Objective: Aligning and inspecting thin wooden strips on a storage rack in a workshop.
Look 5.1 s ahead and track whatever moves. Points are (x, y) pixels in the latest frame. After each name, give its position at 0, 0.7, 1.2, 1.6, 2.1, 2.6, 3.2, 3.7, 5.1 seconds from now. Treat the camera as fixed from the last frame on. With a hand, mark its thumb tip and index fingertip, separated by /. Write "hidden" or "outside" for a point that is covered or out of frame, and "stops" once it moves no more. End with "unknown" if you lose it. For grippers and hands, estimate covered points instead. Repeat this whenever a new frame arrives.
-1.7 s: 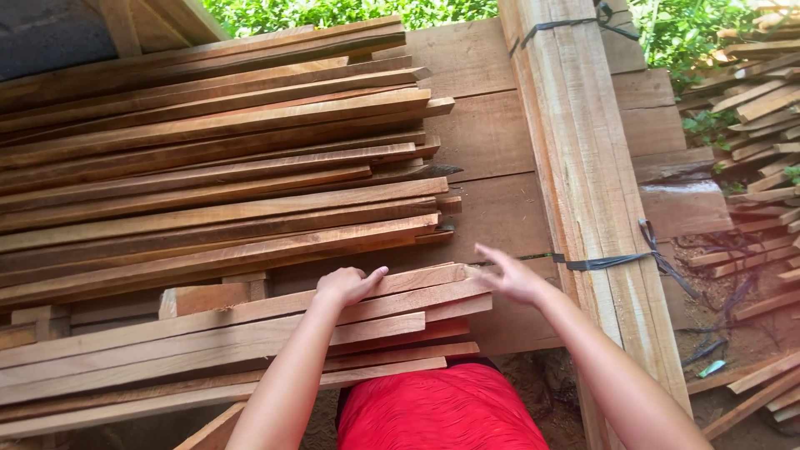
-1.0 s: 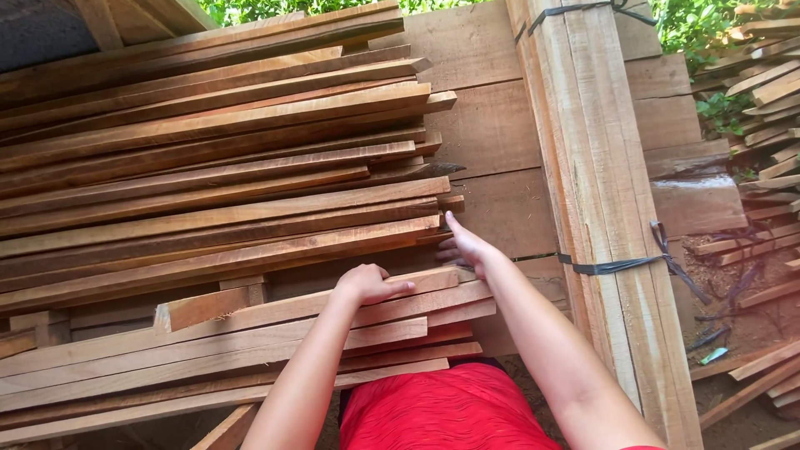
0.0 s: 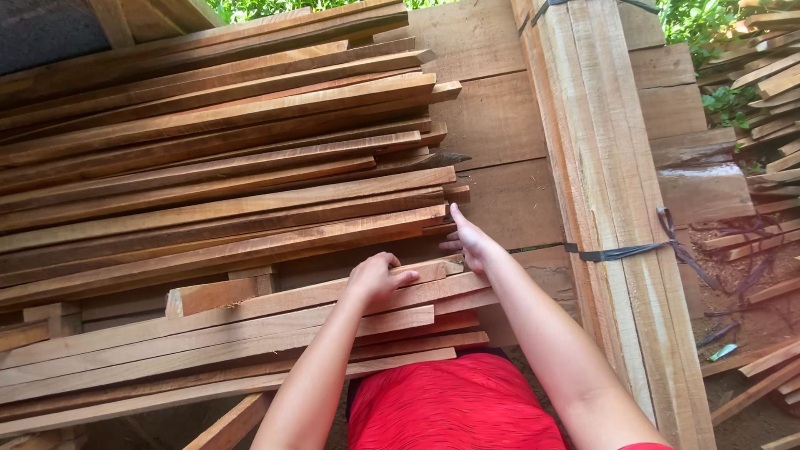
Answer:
long pale wooden strip: (231, 315) (239, 311) (238, 306) (233, 307) (236, 308) (241, 307) (237, 299) (235, 308) (201, 300)
left hand: (418, 276)/(395, 268) (423, 280)/(403, 267) (424, 280)/(404, 268) (420, 279)/(400, 265) (420, 277)/(402, 268) (422, 276)/(402, 264) (422, 274)/(402, 262) (418, 279)/(401, 268) (296, 338)/(293, 304)
right hand: (452, 204)/(451, 232) (506, 212)/(487, 233) (498, 222)/(472, 243) (458, 222)/(449, 246) (461, 221)/(438, 247) (488, 238)/(464, 259) (471, 238)/(452, 256) (472, 244)/(456, 258) (307, 357)/(314, 311)

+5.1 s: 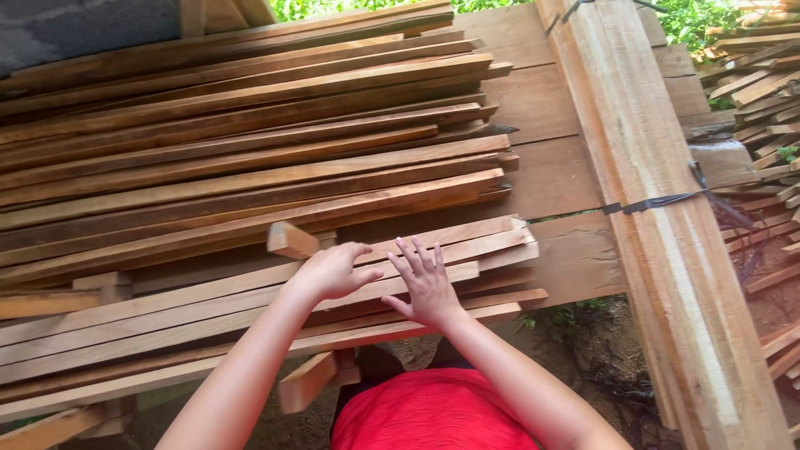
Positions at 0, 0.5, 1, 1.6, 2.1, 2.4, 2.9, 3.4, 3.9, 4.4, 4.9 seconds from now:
long pale wooden strip: (244, 284) (244, 284) (244, 284) (273, 285) (277, 283) (272, 288) (277, 288) (276, 287) (254, 295) stops
long pale wooden strip: (244, 301) (244, 301) (244, 301) (244, 301) (244, 301) (244, 301) (244, 301) (244, 301) (321, 279) (320, 283) (253, 313)
left hand: (379, 273)/(369, 248) (283, 334)/(240, 281) (308, 316)/(279, 277) (482, 248)/(455, 222) (477, 234)/(462, 221) (476, 237)/(464, 223) (497, 231)/(485, 214) (508, 239)/(484, 218) (496, 251)/(486, 234) (499, 249)/(489, 228) (512, 245)/(502, 211)
right hand: (385, 297)/(394, 250) (366, 307)/(381, 258) (374, 304)/(384, 252) (498, 225)/(511, 201) (515, 195)/(496, 207) (515, 192)/(492, 206) (521, 185)/(493, 202) (512, 176)/(483, 195) (527, 193)/(499, 207) (524, 193)/(492, 209) (525, 185)/(494, 200)

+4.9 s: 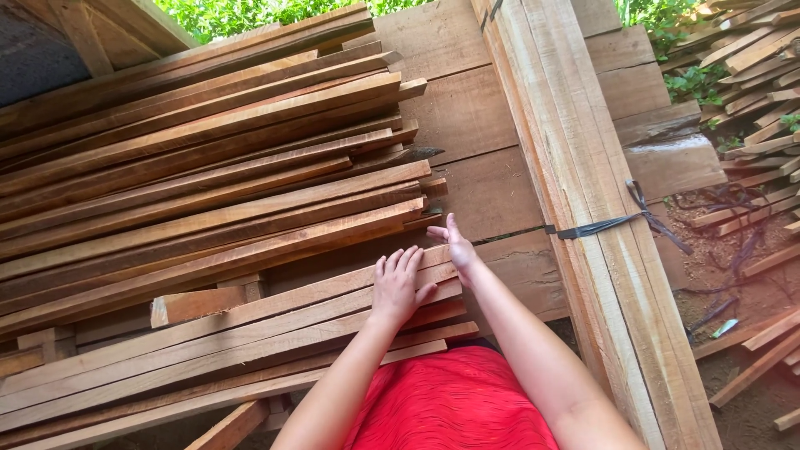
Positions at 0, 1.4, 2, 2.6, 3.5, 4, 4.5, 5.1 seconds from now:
long pale wooden strip: (212, 361) (231, 359) (234, 360) (212, 345) stops
left hand: (433, 285)/(420, 250) (449, 306)/(444, 284) (409, 311)/(398, 257) (340, 336)/(329, 293) (178, 393)/(139, 354) (117, 411)/(65, 368) (103, 409)/(62, 362) (103, 410)/(74, 364)
right hand: (451, 216)/(428, 228) (468, 233)/(441, 240) (456, 233)/(440, 241) (374, 295)/(386, 271) (254, 371)/(265, 326) (111, 390)/(117, 352) (114, 410)/(99, 356) (116, 409)/(90, 360)

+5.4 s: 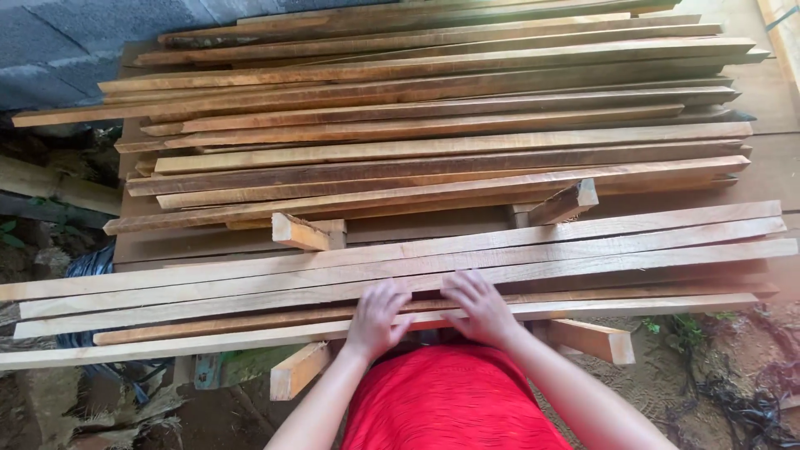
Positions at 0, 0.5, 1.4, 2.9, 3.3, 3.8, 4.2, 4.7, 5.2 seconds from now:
long pale wooden strip: (381, 325) (384, 320) (403, 309) (404, 299) (408, 299) (409, 298) (403, 298) (408, 306) (414, 301)
left hand: (413, 318)/(407, 293) (381, 326)/(388, 306) (384, 327)/(390, 304) (401, 319)/(403, 292) (408, 318)/(402, 281) (408, 318)/(403, 297) (418, 315)/(395, 256) (416, 319)/(404, 272) (425, 317)/(421, 297)
right hand: (443, 318)/(446, 282) (459, 325)/(446, 302) (462, 315)/(451, 295) (441, 313)/(439, 292) (444, 312)/(440, 292) (444, 311)/(439, 293) (438, 310)/(445, 252) (442, 316)/(440, 273) (466, 310)/(466, 287)

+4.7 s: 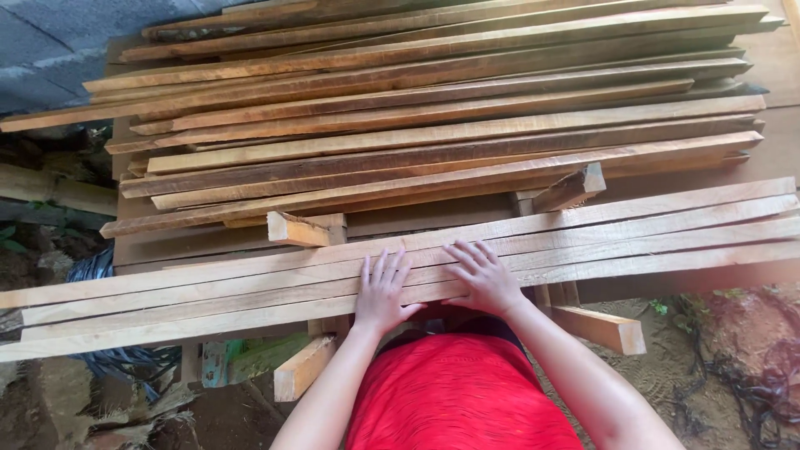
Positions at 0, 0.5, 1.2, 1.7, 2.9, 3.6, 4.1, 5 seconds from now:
long pale wooden strip: (412, 292) (418, 288) (420, 284) (403, 286) (403, 286) (683, 248) (656, 248) (629, 254)
left hand: (422, 307)/(408, 259) (431, 304)/(425, 284) (438, 304)/(427, 257) (498, 292)/(493, 237) (721, 258)/(673, 217) (710, 263)/(708, 210) (729, 262)/(715, 205) (726, 256)/(725, 216)
right hand: (448, 303)/(445, 259) (471, 296)/(471, 273) (473, 300)/(477, 240) (612, 250)/(635, 206) (738, 230)/(749, 205) outside/(781, 228) (783, 237)/(768, 232) (753, 204)/(713, 214)

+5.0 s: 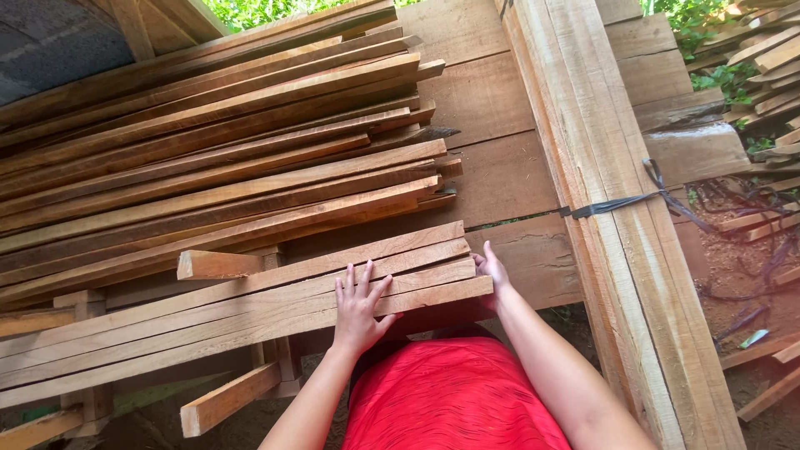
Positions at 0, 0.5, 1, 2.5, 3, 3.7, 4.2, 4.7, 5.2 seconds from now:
left hand: (396, 316)/(389, 277) (394, 315)/(392, 296) (392, 314)/(393, 294) (381, 317)/(370, 262) (378, 318)/(371, 262) (377, 320)/(370, 263) (356, 322)/(353, 261) (224, 359)/(192, 304) (201, 378)/(172, 321)
right hand: (487, 242)/(459, 254) (480, 242)/(457, 256) (485, 237)/(457, 250) (483, 230)/(454, 247) (490, 215)/(468, 228) (461, 206)/(451, 210) (361, 336)/(357, 268) (295, 350)/(300, 288) (284, 357)/(300, 293)

